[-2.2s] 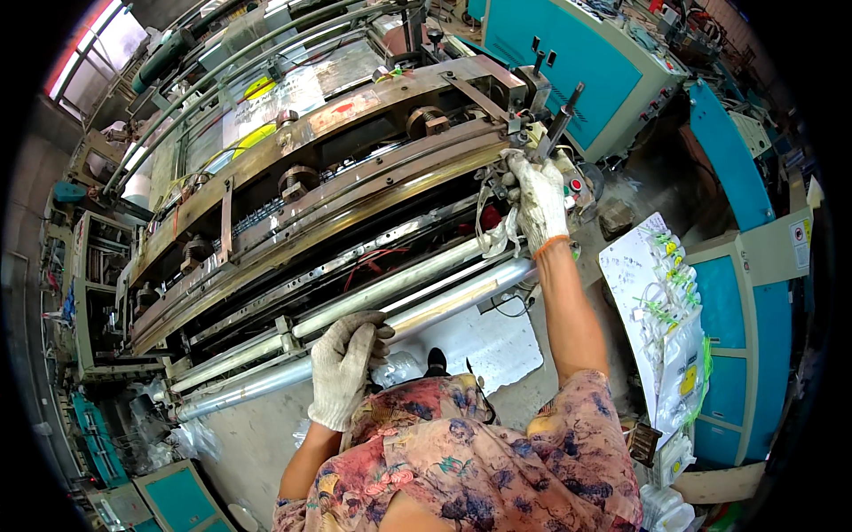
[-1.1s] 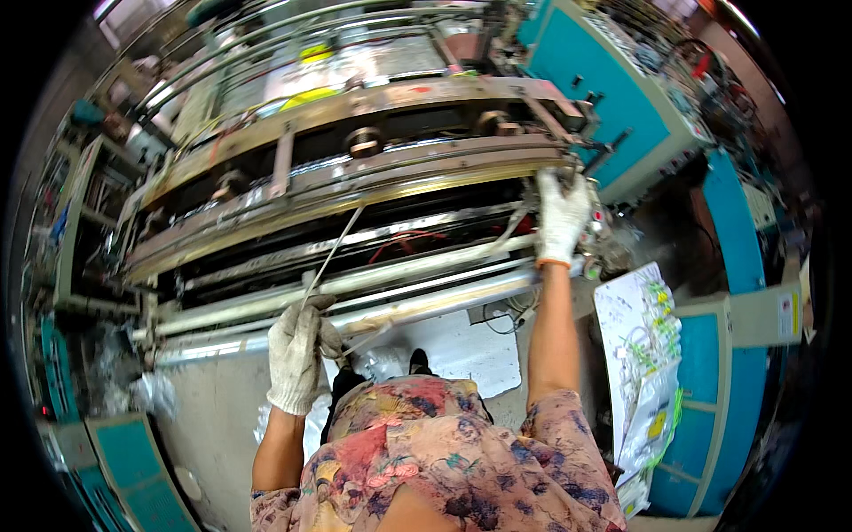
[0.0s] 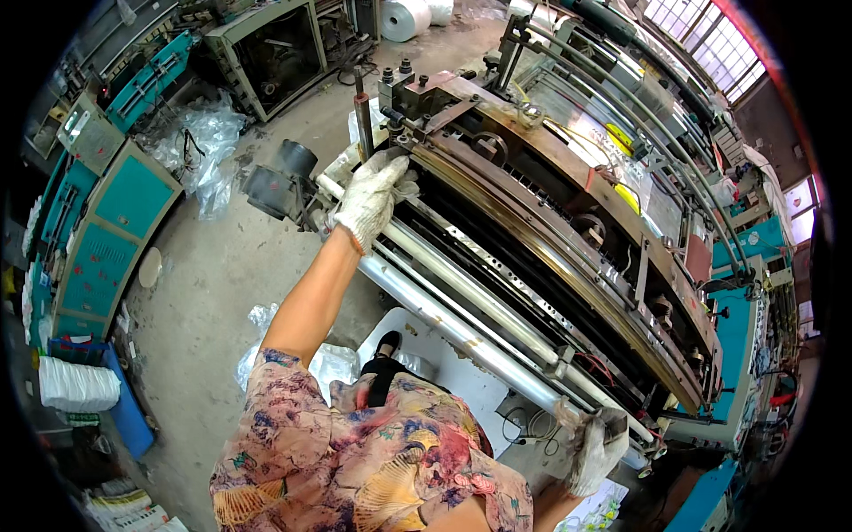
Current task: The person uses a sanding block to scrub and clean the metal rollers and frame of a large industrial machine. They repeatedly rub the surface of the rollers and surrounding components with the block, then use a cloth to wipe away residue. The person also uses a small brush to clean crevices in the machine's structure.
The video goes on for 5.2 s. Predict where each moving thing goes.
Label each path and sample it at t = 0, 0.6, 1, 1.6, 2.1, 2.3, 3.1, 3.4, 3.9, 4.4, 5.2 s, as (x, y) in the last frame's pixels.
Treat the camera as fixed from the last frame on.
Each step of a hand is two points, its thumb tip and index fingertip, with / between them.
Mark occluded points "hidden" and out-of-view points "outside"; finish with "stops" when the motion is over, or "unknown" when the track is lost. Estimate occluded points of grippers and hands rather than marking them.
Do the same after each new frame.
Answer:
crumpled brownish cloth scraps: (572, 432) (550, 406) (519, 385) (571, 523) outside outside (576, 522) (579, 519) (581, 519) (579, 496) (587, 498)
small dark sanding block: (614, 428) (594, 395) (562, 332) hidden hidden hidden hidden (625, 526) (620, 515) (613, 502) (618, 504)
long thin pale strip: hidden hidden (510, 294) (606, 398) hidden hidden hidden hidden hidden hidden hidden
short thin gray strip: hidden hidden hidden hidden hidden hidden hidden hidden (620, 356) (620, 370) (624, 339)
left hand: (403, 159)/(407, 152) (415, 153)/(413, 157) (490, 383)/(488, 374) (495, 238)/(493, 244) (526, 251)/(522, 254) (558, 329)/(549, 324) (584, 295)/(579, 293) (581, 297)/(576, 295) (616, 381)/(614, 378) (617, 384)/(616, 378) (629, 345)/(624, 342)
right hand: (595, 419)/(598, 419) (575, 389)/(573, 390) (553, 343)/(544, 337) outside/(613, 524) outside outside outside/(618, 515) (612, 528)/(614, 520) (612, 531)/(606, 525) (591, 499)/(598, 493) (598, 501)/(605, 497)

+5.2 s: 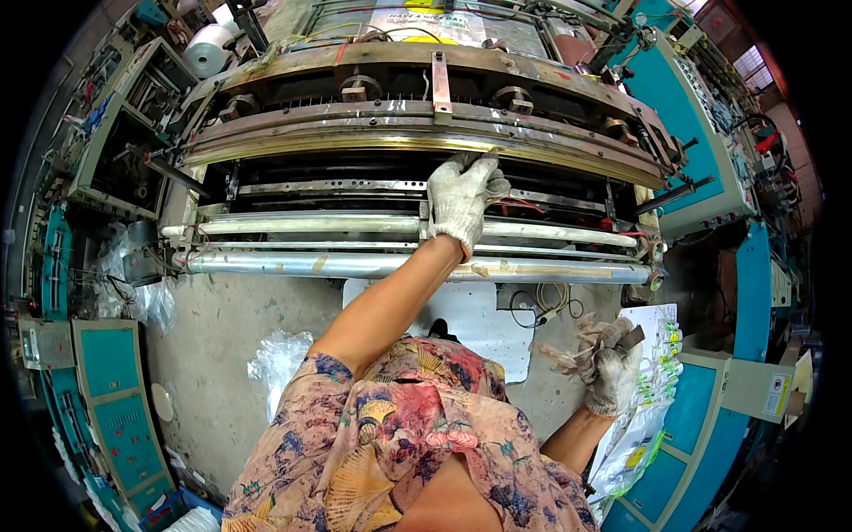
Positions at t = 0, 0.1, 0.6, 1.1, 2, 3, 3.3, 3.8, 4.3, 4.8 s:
crumpled brownish cloth scraps: (583, 351) (583, 350) (571, 334) (426, 290) (233, 341) hidden hidden hidden hidden hidden
small dark sanding block: (630, 339) (631, 339) (618, 325) (479, 255) hidden hidden hidden hidden hidden hidden
short thin gray strip: (487, 156) (487, 156) (534, 213) hidden hidden hidden hidden hidden hidden hidden
left hand: (495, 157)/(494, 159) (493, 158)/(493, 159) (538, 217)/(526, 219) (420, 291)/(434, 286) (227, 331)/(233, 329) (235, 293)/(234, 291) (238, 295)/(237, 295) (230, 291)/(226, 294) stops
right hand: (598, 348)/(609, 338) (599, 347)/(609, 336) (580, 337)/(589, 323) (450, 278)/(449, 256) (282, 322)/(279, 314) (332, 335)/(332, 325) (329, 333)/(330, 323) (359, 343)/(358, 336) (377, 362)/(378, 354) (375, 363)/(375, 357)

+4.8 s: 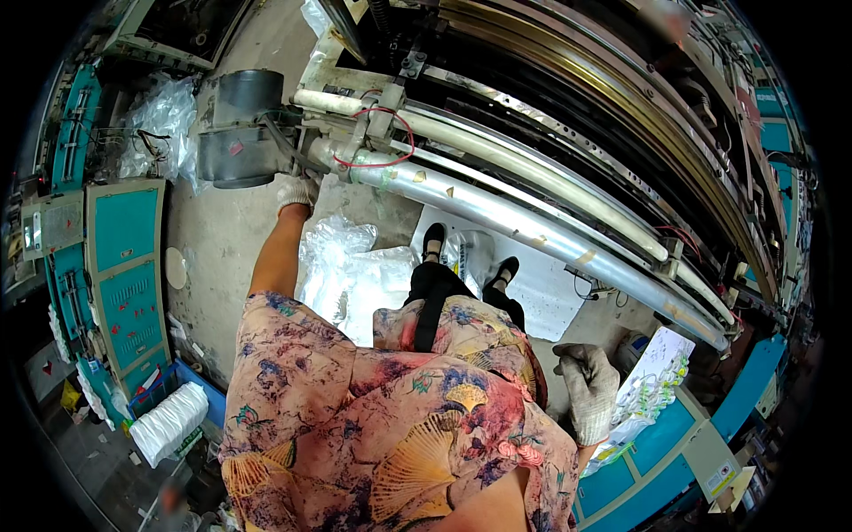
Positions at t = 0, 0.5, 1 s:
left hand: (312, 175)/(307, 176) (317, 191)/(312, 185) (319, 239)/(314, 234)
right hand: (570, 363)/(567, 354) (518, 336)/(519, 324) (328, 251)/(323, 224)

